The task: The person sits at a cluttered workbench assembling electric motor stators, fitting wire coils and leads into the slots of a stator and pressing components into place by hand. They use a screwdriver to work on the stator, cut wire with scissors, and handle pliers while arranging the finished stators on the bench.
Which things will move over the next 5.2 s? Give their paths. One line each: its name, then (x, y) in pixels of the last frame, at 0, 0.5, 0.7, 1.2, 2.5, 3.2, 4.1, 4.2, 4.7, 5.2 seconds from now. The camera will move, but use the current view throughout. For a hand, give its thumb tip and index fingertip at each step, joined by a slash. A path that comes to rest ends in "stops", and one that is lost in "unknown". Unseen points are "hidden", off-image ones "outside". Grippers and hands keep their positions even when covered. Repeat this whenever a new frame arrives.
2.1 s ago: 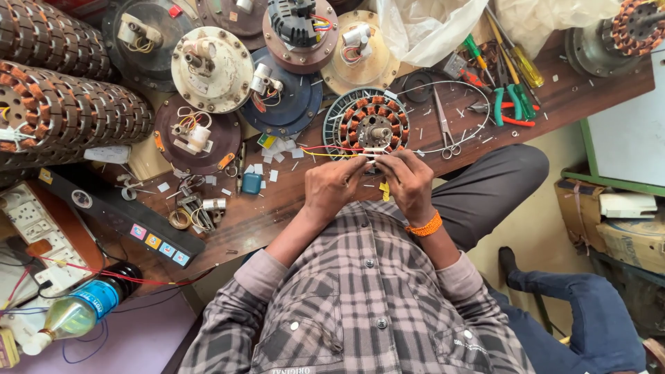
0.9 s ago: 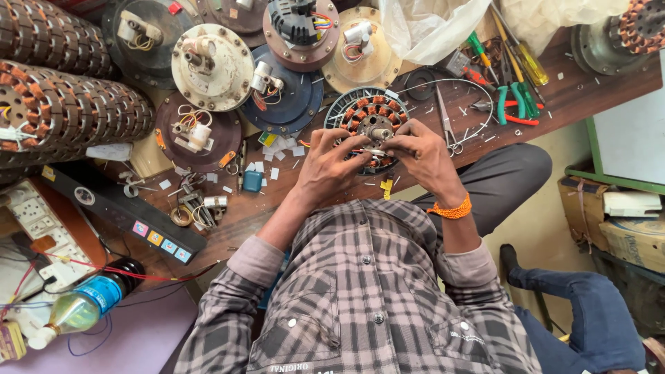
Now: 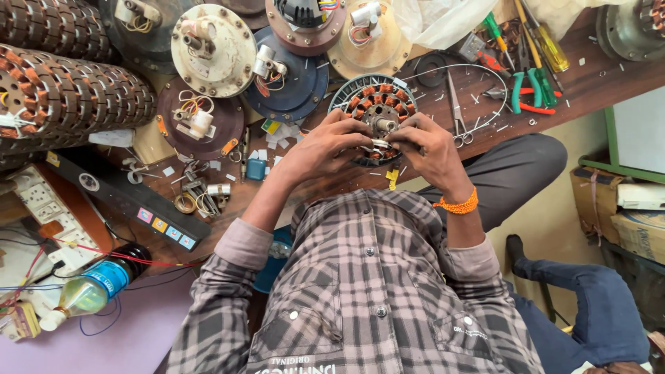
green-handled screwdriver: hidden hidden hidden hidden (434, 104) (470, 120) (437, 150) (439, 150) (440, 158) (432, 174)
left hand: (357, 158)/(371, 146) (359, 147)/(371, 136) (361, 150)/(371, 137) (364, 149)/(372, 139) (364, 155)/(363, 148) (374, 153)/(371, 147) (375, 159)/(372, 150) stops
right hand: (396, 145)/(390, 135) (394, 145)/(391, 134) (394, 145)/(392, 133) (401, 140)/(405, 130) (412, 116)/(412, 110) (448, 125)/(435, 116) (407, 148)/(420, 142) (408, 147)/(421, 145) (409, 149)/(423, 152) (404, 156)/(421, 160)

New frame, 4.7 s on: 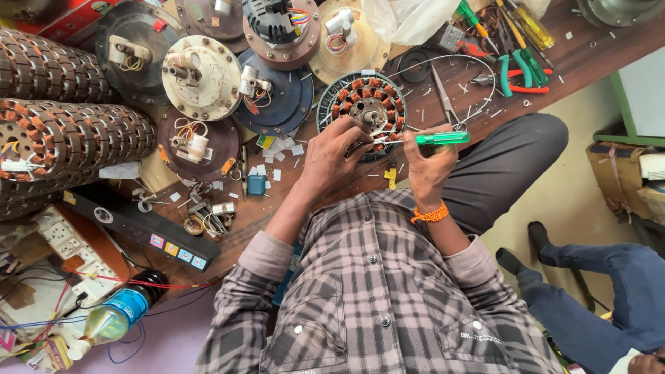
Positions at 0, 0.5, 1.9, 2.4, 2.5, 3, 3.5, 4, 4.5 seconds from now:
green-handled screwdriver: (436, 138) (430, 156) (435, 162) (429, 165) (427, 169) (458, 143) (410, 92) stops
right hand: (405, 133)/(420, 135) (401, 142)/(418, 143) (404, 148)/(423, 146) (400, 149)/(417, 149) (398, 150)/(415, 151) (420, 137)/(429, 138) (421, 122)/(426, 109) (392, 132)/(395, 123) (390, 136)/(383, 124)

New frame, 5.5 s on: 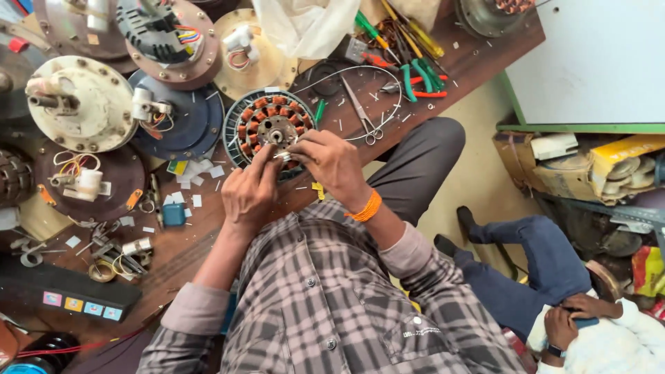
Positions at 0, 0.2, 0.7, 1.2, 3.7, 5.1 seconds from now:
steel scissors: (361, 112) (361, 112) (361, 112) (378, 118) hidden hidden
copper-wound stator with lead wires: (273, 130) (278, 132) (281, 135) (285, 123) (273, 141) (273, 141)
left hand: (277, 165)/(277, 157) (275, 165)/(278, 159) (295, 170)/(293, 164) (320, 155)/(303, 145) outside outside/(2, 249)
right hand: (295, 156)/(294, 147) (297, 159)/(295, 150) (369, 127)/(369, 122) (376, 132)/(379, 114) (423, 101)/(439, 86) unknown

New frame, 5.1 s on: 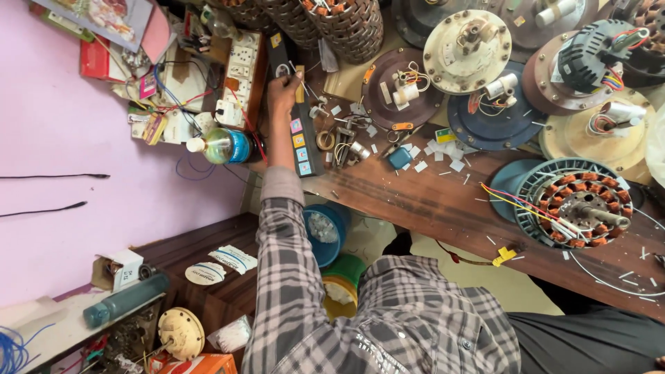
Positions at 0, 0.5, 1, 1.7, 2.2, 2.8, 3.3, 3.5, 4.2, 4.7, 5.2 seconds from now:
steel scissors: hidden outside outside outside outside (563, 276) (592, 295) (591, 291) (585, 298) (584, 298) (577, 285)
small brown insulation card: (298, 75) (299, 82) (300, 90) (361, 134) (414, 185) (496, 267) (497, 264) (493, 264) (499, 267) (496, 264) (483, 236)
left hand: (307, 65)/(305, 77) (300, 81)/(304, 85) (308, 95)/(304, 90) (360, 142)/(356, 125) (413, 184)/(411, 187) (481, 263)/(481, 261) (485, 274)/(487, 268) (481, 271)/(480, 269) (484, 267)/(492, 263) (488, 274)/(492, 257) (481, 245)/(472, 242)

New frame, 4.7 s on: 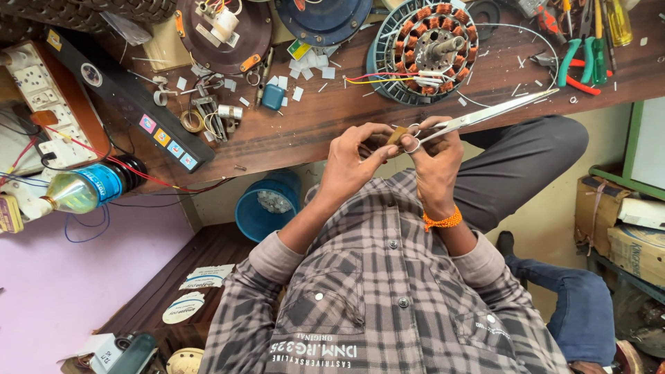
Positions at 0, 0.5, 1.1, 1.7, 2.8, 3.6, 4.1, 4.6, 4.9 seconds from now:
steel scissors: (470, 119) (462, 108) (372, 151) (366, 156) (476, 132) (522, 77) stops
small brown insulation card: (397, 136) (375, 117) (361, 99) (364, 98) (390, 127) (402, 137) (450, 116) (429, 58) (418, 58)
left hand: (394, 149)/(390, 131) (377, 126)/(369, 129) (365, 110)/(360, 113) (367, 111)/(364, 113) (386, 138)/(386, 136) (400, 150)/(396, 149) (391, 114)/(388, 97) (382, 92)/(381, 51) (390, 83)/(406, 48)
right hand: (404, 137)/(422, 125) (402, 145)/(412, 129) (375, 200)/(364, 170) (380, 197)/(378, 186) (433, 160)/(436, 144) (443, 140)/(437, 132) (453, 115)/(455, 109) (439, 53)/(467, 39) (427, 59)/outside

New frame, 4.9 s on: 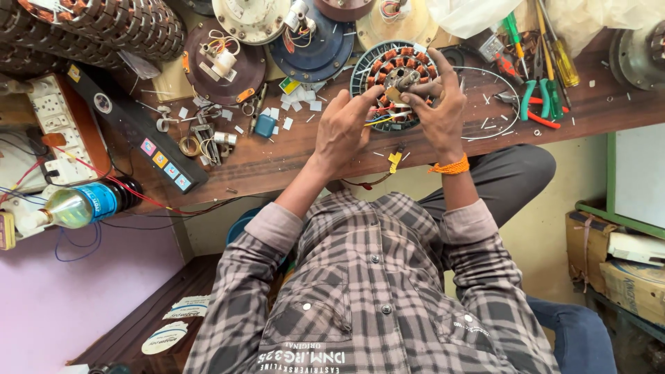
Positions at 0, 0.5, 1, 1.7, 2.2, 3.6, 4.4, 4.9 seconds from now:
left hand: (369, 115)/(380, 85) (382, 104)/(394, 91) (384, 115)/(391, 101) (387, 111)/(387, 97) (388, 111)/(389, 97) (388, 117)/(396, 107) (383, 121)/(397, 109) (393, 119)/(398, 110)
right hand: (401, 96)/(437, 46) (402, 102)/(423, 36) (404, 115)/(419, 93) (404, 115)/(409, 99) (406, 113)/(410, 98) (413, 110)/(413, 101) (417, 113)/(415, 101) (404, 114)/(407, 102)

